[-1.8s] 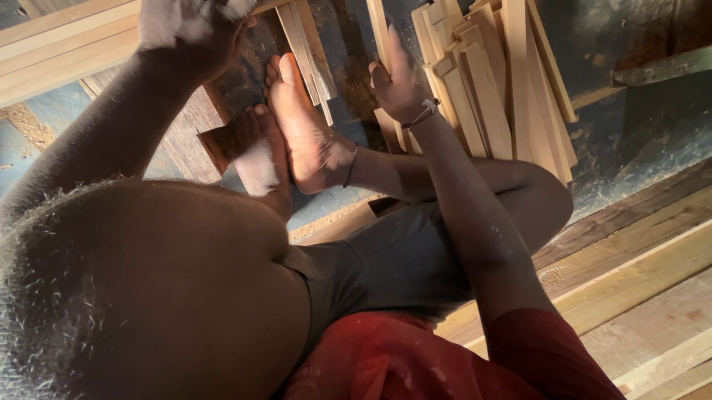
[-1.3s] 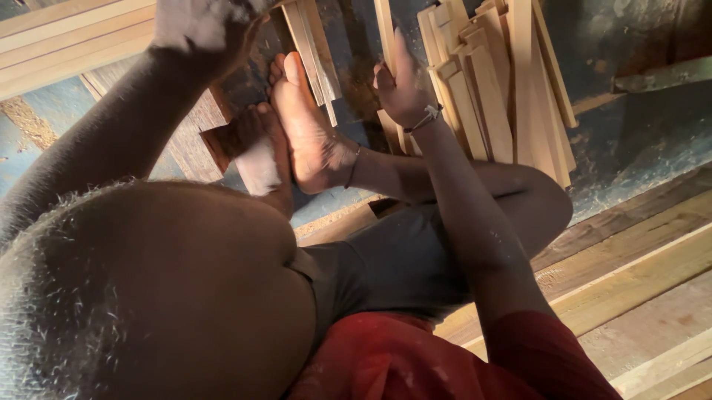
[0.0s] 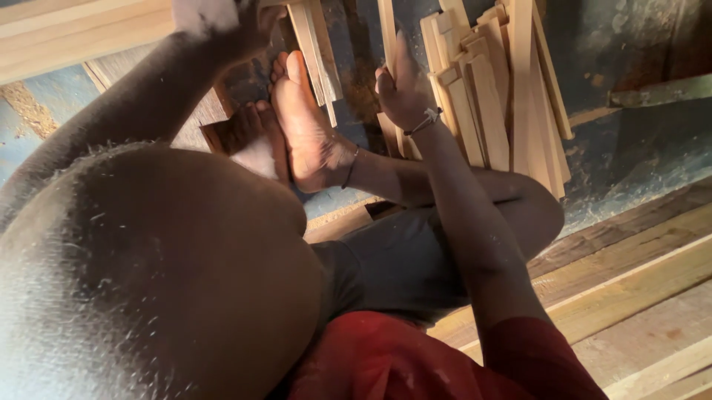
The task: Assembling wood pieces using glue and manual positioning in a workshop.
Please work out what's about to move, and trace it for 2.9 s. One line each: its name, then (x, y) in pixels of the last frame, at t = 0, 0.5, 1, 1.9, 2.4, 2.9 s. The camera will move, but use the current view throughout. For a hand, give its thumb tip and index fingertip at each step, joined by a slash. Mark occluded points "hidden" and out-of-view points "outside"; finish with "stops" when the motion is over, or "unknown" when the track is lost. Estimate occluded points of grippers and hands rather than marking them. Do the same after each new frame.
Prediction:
right hand: (380, 68)/(402, 33) (382, 71)/(402, 28) (384, 78)/(405, 34) (390, 63)/(421, 22) (385, 61)/(411, 20) (379, 62)/(401, 23)

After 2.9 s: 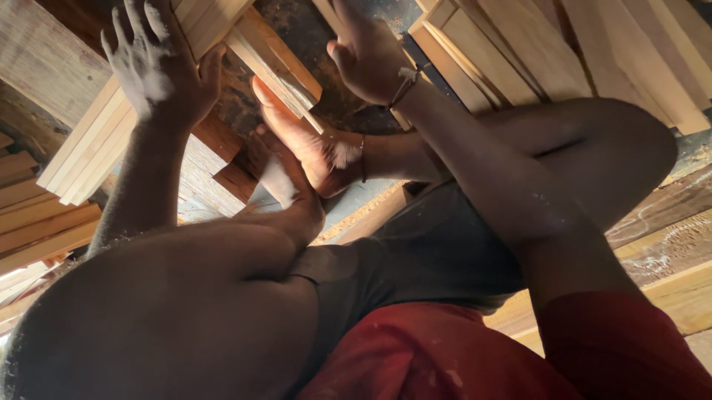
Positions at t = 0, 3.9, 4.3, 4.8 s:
long pale wood strip: (326, 13) outside outside (43, 96)
right hand: (331, 44)/outside (349, 23)/outside (379, 38)/outside (395, 89)/(373, 32)

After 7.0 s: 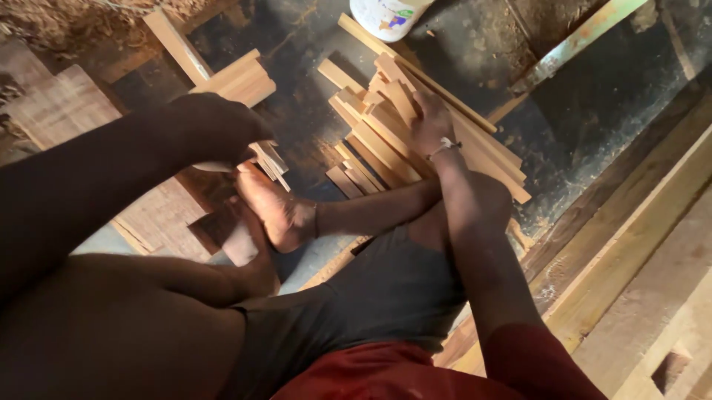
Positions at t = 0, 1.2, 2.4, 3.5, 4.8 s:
small bunch of wood strips: (405, 100) (461, 30) (116, 80) (109, 125) (90, 112)
left hand: (251, 162)/(277, 134) (290, 163)/(304, 110) (102, 128)/(84, 103) (94, 151)/(91, 124) (81, 130)/(69, 95)
right hand: (413, 116)/(413, 94) (452, 55)/(498, 13) (295, 154)/(294, 146) (308, 172)/(302, 166) (312, 187)/(306, 175)

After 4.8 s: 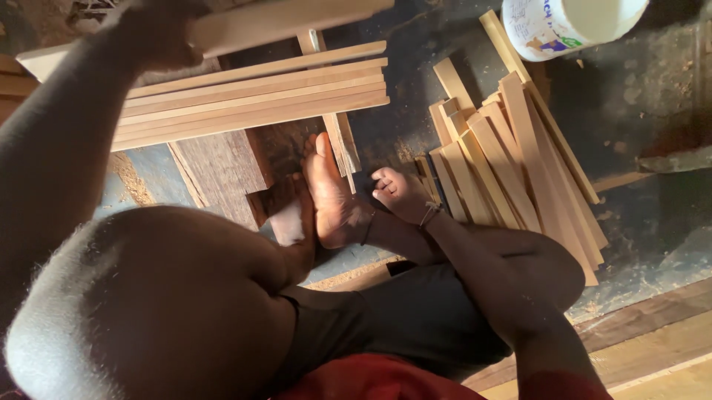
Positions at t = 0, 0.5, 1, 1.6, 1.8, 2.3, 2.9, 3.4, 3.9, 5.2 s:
small bunch of wood strips: (211, 34) (215, 46) (216, 49) (224, 43) (221, 41) (215, 44) (219, 41) (216, 42) (209, 39) (213, 48)
left hand: (198, 50)/(203, 12) (206, 61)/(214, 35) (209, 64)/(215, 38) (222, 68)/(234, 28) (221, 61)/(227, 20) (216, 64)/(222, 26) (214, 64)/(216, 31) (214, 59)/(214, 22) (214, 47)/(215, 19) (221, 49)/(224, 19)
right hand: (375, 193)/(374, 178) (374, 197)/(375, 179) (375, 195)/(377, 176) (352, 189)/(379, 142) (346, 159)/(389, 109) (360, 104)/(399, 58) (365, 94)/(391, 61) (364, 88)/(367, 74) (361, 90)/(361, 78) (362, 93)/(361, 82)

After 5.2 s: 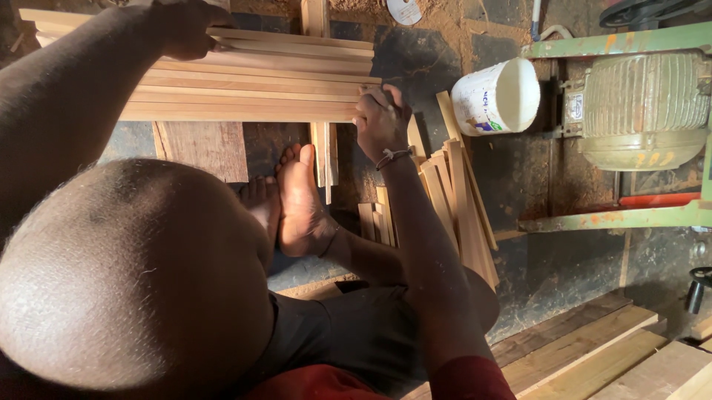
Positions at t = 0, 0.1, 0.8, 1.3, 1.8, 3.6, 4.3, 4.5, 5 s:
small bunch of wood strips: (211, 44) (211, 45) (213, 46) (215, 53) (218, 61) (300, 76) (294, 79) (294, 79) (257, 88)
row of side-by-side wood strips: (211, 93) (211, 93) (210, 94) (209, 97) (220, 103) (307, 115) (306, 118) (306, 118) (269, 132)
left hand: (221, 47)/(230, 22) (216, 44)/(231, 21) (223, 47)/(232, 28) (227, 55)/(229, 34) (247, 72)/(232, 47) (281, 171)/(285, 76) (286, 176)/(286, 79) (288, 173)/(288, 77) (273, 178)/(274, 87)
right hand: (357, 120)/(359, 110) (357, 120)/(359, 108) (356, 115)/(361, 109) (357, 116)/(364, 107) (359, 116)/(366, 106) (412, 46)/(393, 35) (410, 63)/(384, 50) (410, 64)/(378, 45) (414, 82)/(374, 70)

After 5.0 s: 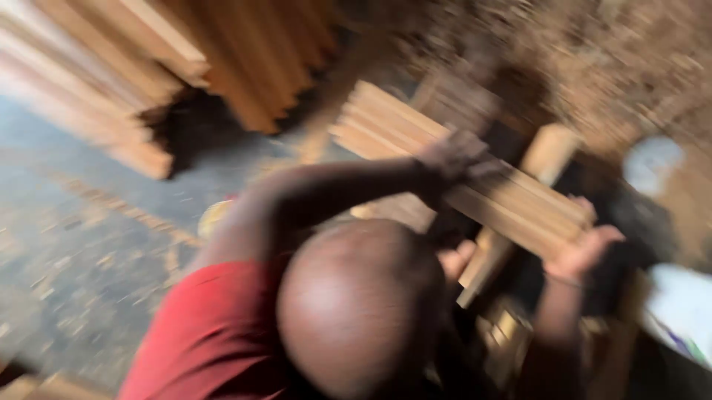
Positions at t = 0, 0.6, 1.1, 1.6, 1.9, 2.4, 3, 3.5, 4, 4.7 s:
small bunch of wood strips: (473, 150) (458, 148) (459, 153) (473, 140) stops
row of side-by-side wood strips: (454, 183) (433, 177) (434, 180) (446, 163) stops
pale wood slat: hidden hidden hidden hidden hidden hidden outside outside outside (585, 380)
left hand: (446, 218)/(508, 162) (455, 209)/(499, 163) (463, 223)/(508, 173) (460, 209)/(523, 173) (458, 210)/(532, 178) (441, 214)/(510, 178) (510, 229)/(606, 210) (457, 257)/(483, 253) (494, 241)/(529, 225) (494, 230)/(528, 213)
right hand: (624, 236)/(585, 201) (471, 205)/(525, 161) (479, 208)/(533, 171) (499, 255)/(573, 246) (549, 389)/(593, 395) (529, 377)/(586, 397) (526, 389)/outside (535, 386)/(553, 393) (535, 380)/(558, 384) (556, 395)/outside

